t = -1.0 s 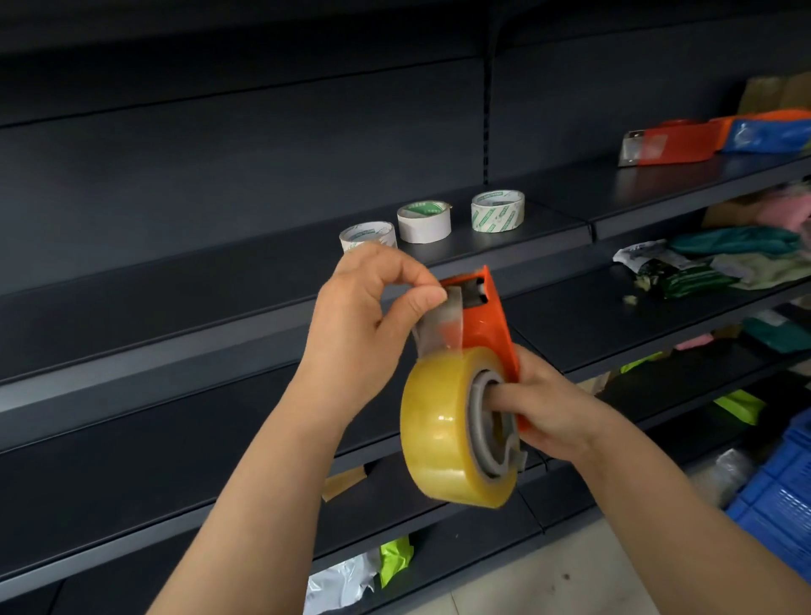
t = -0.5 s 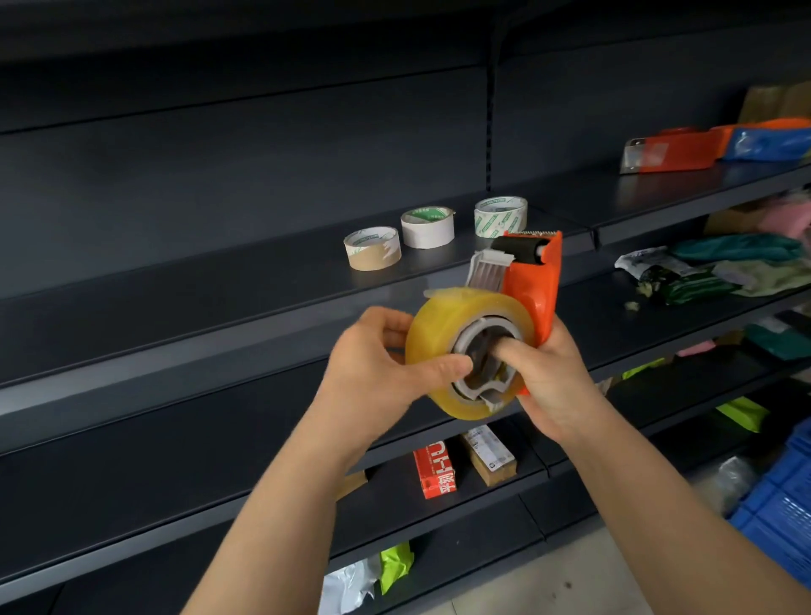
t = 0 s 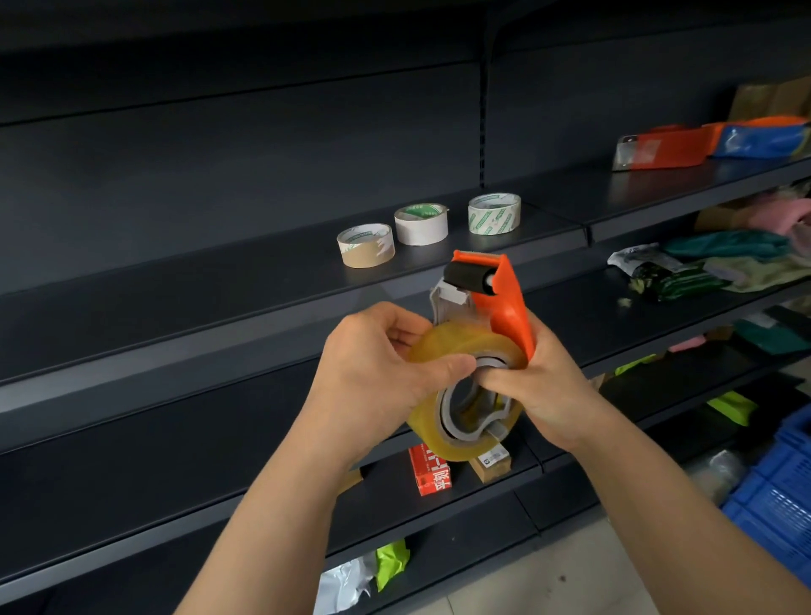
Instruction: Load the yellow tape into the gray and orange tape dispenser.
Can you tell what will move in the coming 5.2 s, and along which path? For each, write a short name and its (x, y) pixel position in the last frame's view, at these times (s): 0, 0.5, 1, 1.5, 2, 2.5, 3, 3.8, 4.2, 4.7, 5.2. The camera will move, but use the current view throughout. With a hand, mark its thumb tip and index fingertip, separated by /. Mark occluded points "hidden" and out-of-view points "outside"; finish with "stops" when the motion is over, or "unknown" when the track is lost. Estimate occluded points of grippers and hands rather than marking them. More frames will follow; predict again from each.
orange and gray tape dispenser: (494, 320) (489, 318) (500, 319) (491, 343) (484, 356) (483, 353) (469, 304) (442, 362) (444, 362) (442, 367) (443, 375)
yellow tape roll: (466, 391) (445, 382) (452, 389) (452, 430) (444, 456) (443, 447) (426, 341) (426, 306) (435, 305) (433, 305) (437, 317)
left hand: (476, 357)/(434, 331) (444, 360)/(415, 335) (426, 298)/(428, 285) (450, 321)/(451, 326) (474, 319)/(469, 321) (425, 289)/(412, 280) (403, 339)/(409, 281) (387, 326)/(403, 267) (424, 338)/(415, 315) (426, 345)/(418, 335) (422, 317)/(423, 314)
right hand: (466, 377)/(465, 306) (489, 324)/(442, 319) (477, 368)/(445, 325) (472, 411)/(427, 361) (470, 416)/(409, 403) (454, 420)/(421, 378) (428, 354)/(466, 286) (430, 394)/(444, 294) (431, 389)/(455, 278) (438, 391)/(448, 279) (439, 406)/(449, 289)

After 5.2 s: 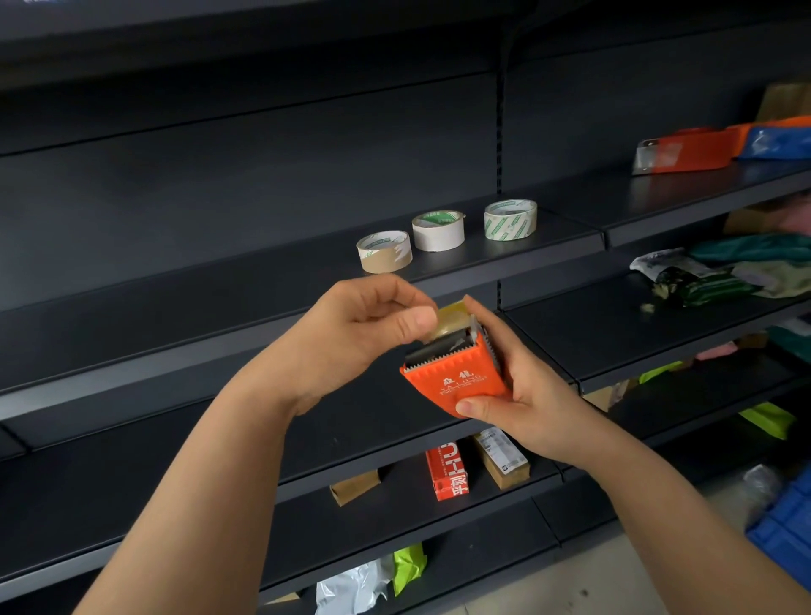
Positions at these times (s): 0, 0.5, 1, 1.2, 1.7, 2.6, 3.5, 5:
orange and gray tape dispenser: (456, 374) (465, 376) (464, 413) (463, 397) (473, 343) (475, 342) (477, 321) (647, 175)
yellow tape roll: (450, 318) hidden hidden hidden (472, 423) (490, 423) (470, 398) hidden
left hand: (435, 317)/(437, 315) (434, 299)/(439, 313) (369, 225)/(376, 237) (381, 222)/(389, 233) (477, 351)/(478, 349) (448, 308)/(456, 314) (463, 297)/(440, 306) (628, 146)/(635, 139)
right hand: (452, 405)/(462, 292) (448, 405)/(458, 317) (445, 439)/(453, 354) (447, 412)/(455, 349) (485, 300)/(440, 314) (463, 331)/(464, 300) (472, 303)/(456, 293) (645, 187)/(635, 148)

